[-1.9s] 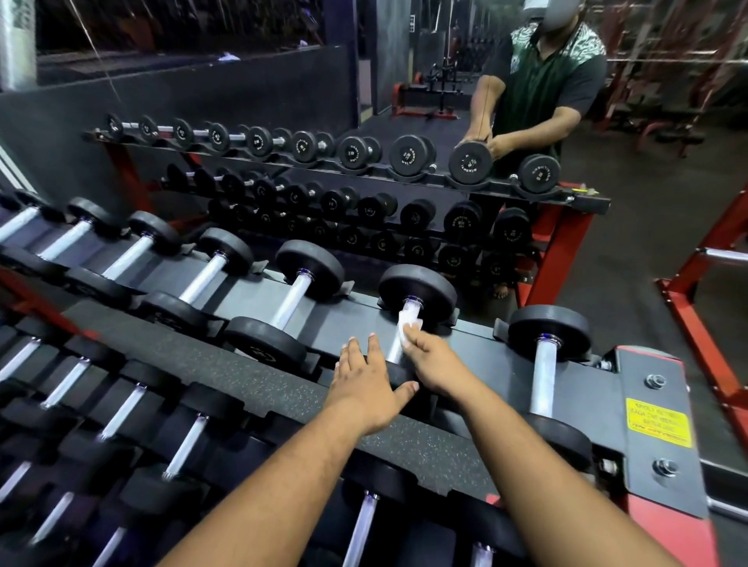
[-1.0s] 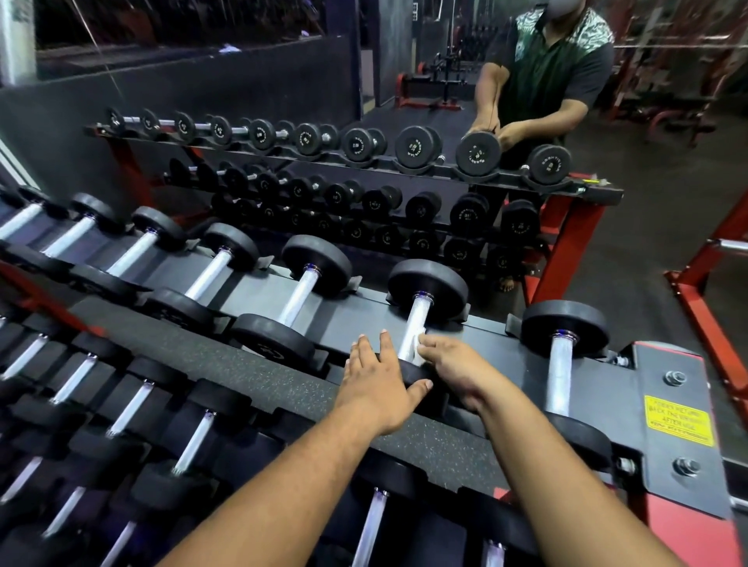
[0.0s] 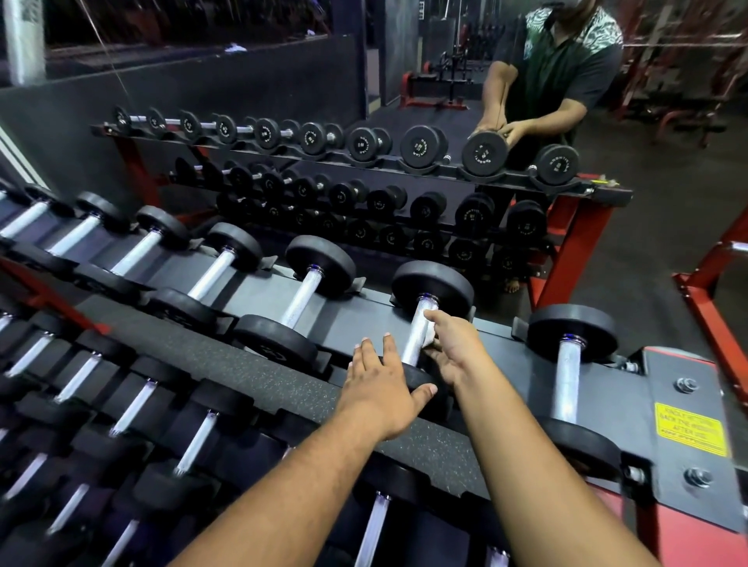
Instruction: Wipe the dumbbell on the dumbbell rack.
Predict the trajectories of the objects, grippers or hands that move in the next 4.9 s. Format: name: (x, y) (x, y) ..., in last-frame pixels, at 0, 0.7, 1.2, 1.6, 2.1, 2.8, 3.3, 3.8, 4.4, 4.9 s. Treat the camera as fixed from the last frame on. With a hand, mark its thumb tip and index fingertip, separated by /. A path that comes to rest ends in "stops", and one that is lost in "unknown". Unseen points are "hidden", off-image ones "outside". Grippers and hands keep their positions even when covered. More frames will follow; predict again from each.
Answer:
white wet wipe: (429, 334) (409, 345) (410, 321) (399, 336) (404, 340) (426, 338) (415, 340) (404, 342) (425, 354) (559, 392)
left hand: (431, 381)/(383, 329) (431, 382)/(383, 328) (433, 380)/(384, 328) (431, 381)/(384, 328) (431, 381)/(384, 329) (430, 381)/(383, 329) (430, 381)/(383, 329) (431, 380)/(384, 327) (433, 382)/(385, 328) (567, 439)/(503, 370)
right hand: (424, 314)/(421, 319) (413, 343)/(410, 343) (434, 346)/(414, 322) (421, 354)/(395, 346) (442, 356)/(403, 336) (414, 358)/(418, 328) (411, 367)/(413, 375) (438, 364)/(397, 348) (460, 372)/(420, 357) (602, 422)/(553, 391)

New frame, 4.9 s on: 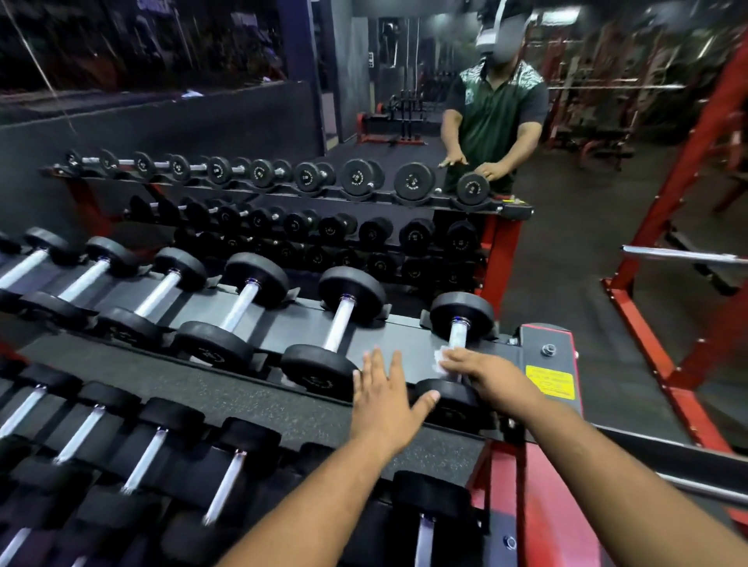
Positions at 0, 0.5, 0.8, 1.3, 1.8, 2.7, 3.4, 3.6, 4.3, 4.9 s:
white wet wipe: (443, 360) (449, 356) (451, 331) (451, 336) (465, 352) hidden (471, 363) (470, 361) (467, 356) (457, 366)
left hand: (434, 388)/(392, 343) (478, 399)/(436, 355) (478, 399)/(437, 353) stops
right hand: (474, 380)/(438, 360) (475, 382)/(442, 360) (475, 356)/(447, 327) (461, 358)/(445, 331) (465, 354)/(453, 356) (452, 341)/(457, 340) (462, 351)/(463, 349) (454, 331)/(450, 337) (459, 335)/(453, 344) (449, 352)/(442, 360)

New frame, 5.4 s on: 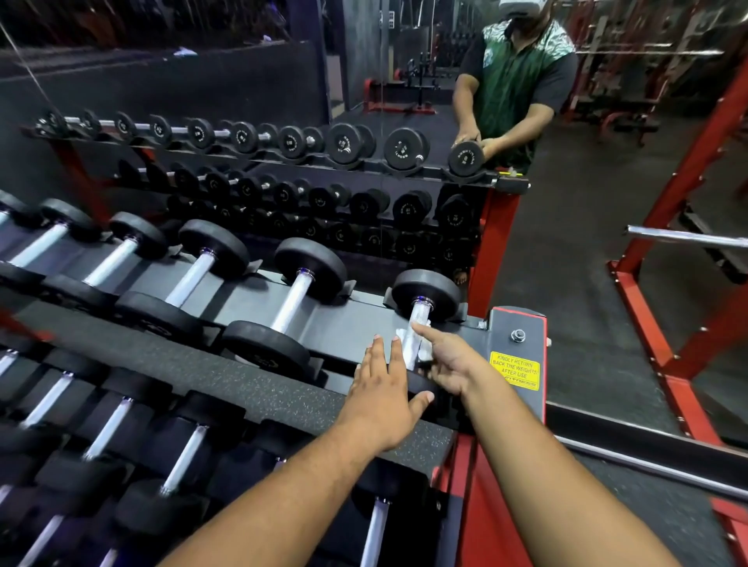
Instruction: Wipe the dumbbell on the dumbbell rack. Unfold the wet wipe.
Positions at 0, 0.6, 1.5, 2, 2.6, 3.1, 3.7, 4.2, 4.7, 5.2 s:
white wet wipe: (413, 344) (431, 322) (408, 340) (424, 329) (430, 336) (404, 336) (415, 319) (447, 381) (366, 475) (271, 521)
left hand: (429, 388)/(394, 334) (429, 389)/(393, 334) (429, 388)/(392, 333) (429, 388)/(393, 334) (429, 388)/(395, 333) (429, 389)/(395, 331) (429, 389)/(395, 332) (433, 399)/(380, 342) (345, 469)/(353, 482) (255, 499)/(261, 508)
right hand: (408, 324)/(403, 336) (429, 333)/(414, 320) (443, 353)/(409, 334) (438, 348)/(421, 312) (430, 336)/(421, 324) (399, 328)/(396, 332) (425, 344)/(398, 332) (455, 396)/(436, 370) (375, 486)/(384, 464) (282, 541)/(280, 527)

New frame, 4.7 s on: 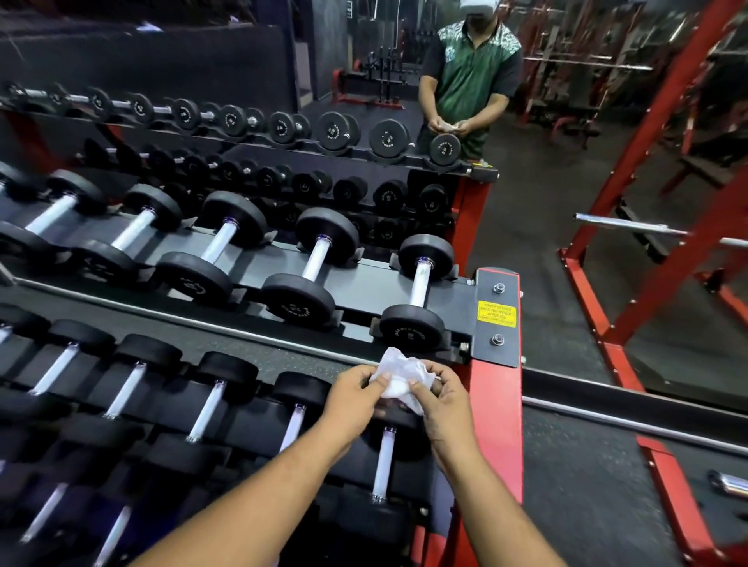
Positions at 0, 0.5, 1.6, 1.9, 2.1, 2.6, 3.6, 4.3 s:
white wet wipe: (402, 376) (338, 406) (284, 448) (289, 446) (297, 436) (304, 437) (288, 453) (290, 458)
left hand: (386, 374)/(393, 382) (322, 395)/(325, 402) (279, 430)/(278, 422) (286, 430)/(275, 422) (301, 444)/(304, 447) (284, 426)/(285, 425) (283, 435)/(288, 437) (269, 437)/(279, 441)
right hand: (410, 383)/(415, 368) (350, 416)/(348, 407) (296, 455)/(293, 464) (296, 455)/(302, 471) (287, 455)/(296, 467) (318, 443)/(325, 464) (330, 424)/(321, 451) (327, 455)/(301, 445)

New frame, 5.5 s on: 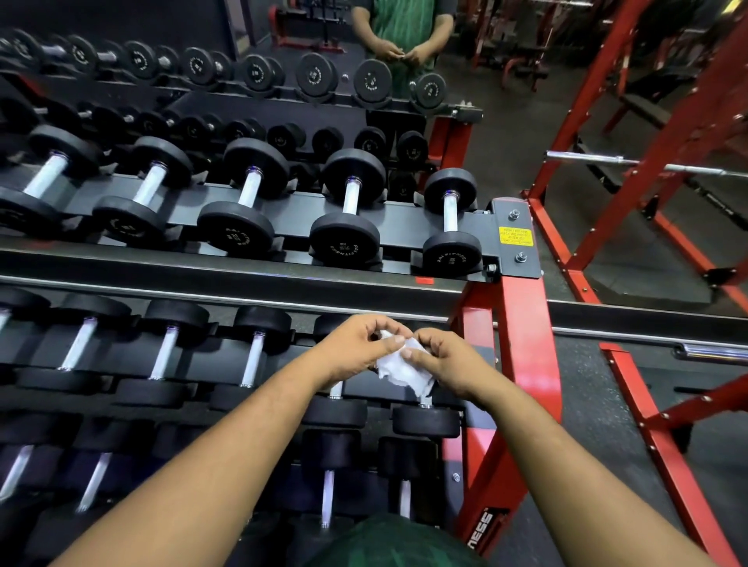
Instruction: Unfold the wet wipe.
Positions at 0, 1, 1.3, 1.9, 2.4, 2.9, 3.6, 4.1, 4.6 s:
left hand: (402, 342)/(409, 337) (386, 307)/(384, 320) (397, 335)/(389, 351) (397, 346)/(392, 356) (402, 365)/(399, 365) (392, 357)/(404, 347) (397, 360)/(401, 343) (398, 350)/(398, 355) (388, 360)/(385, 355)
right hand: (402, 353)/(407, 358) (408, 370)/(409, 381) (402, 371)/(401, 384) (402, 380)/(398, 389) (408, 366)/(401, 380) (414, 358)/(408, 350) (408, 364)/(411, 335) (408, 367)/(408, 336) (394, 363)/(391, 351)

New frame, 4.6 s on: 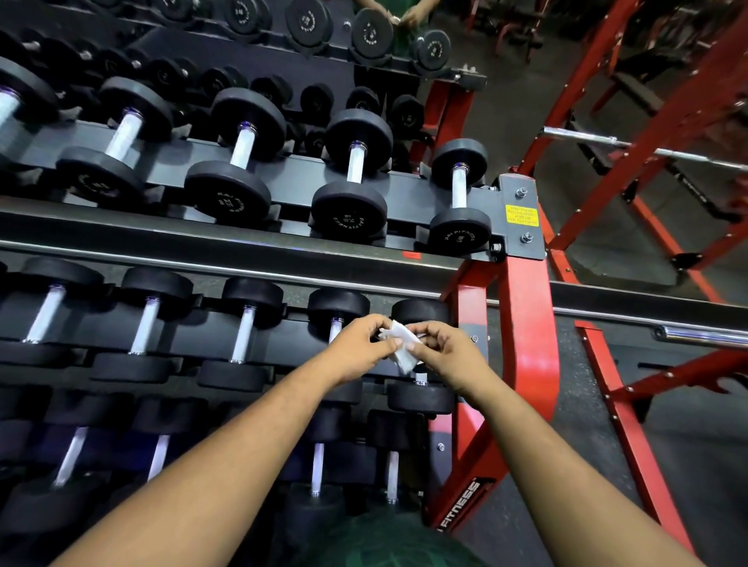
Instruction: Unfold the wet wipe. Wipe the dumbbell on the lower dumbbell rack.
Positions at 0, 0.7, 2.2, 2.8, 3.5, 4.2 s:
white wet wipe: (402, 346) (440, 359) (422, 349) (423, 347) (420, 349) (414, 335)
left hand: (399, 342)/(396, 337) (421, 372)/(406, 364) (443, 395)/(393, 375) stops
right hand: (407, 346)/(403, 333) (443, 361)/(441, 350) (417, 349)/(416, 343) (416, 344)/(417, 342) (417, 346)/(416, 347) (432, 345)/(415, 331)

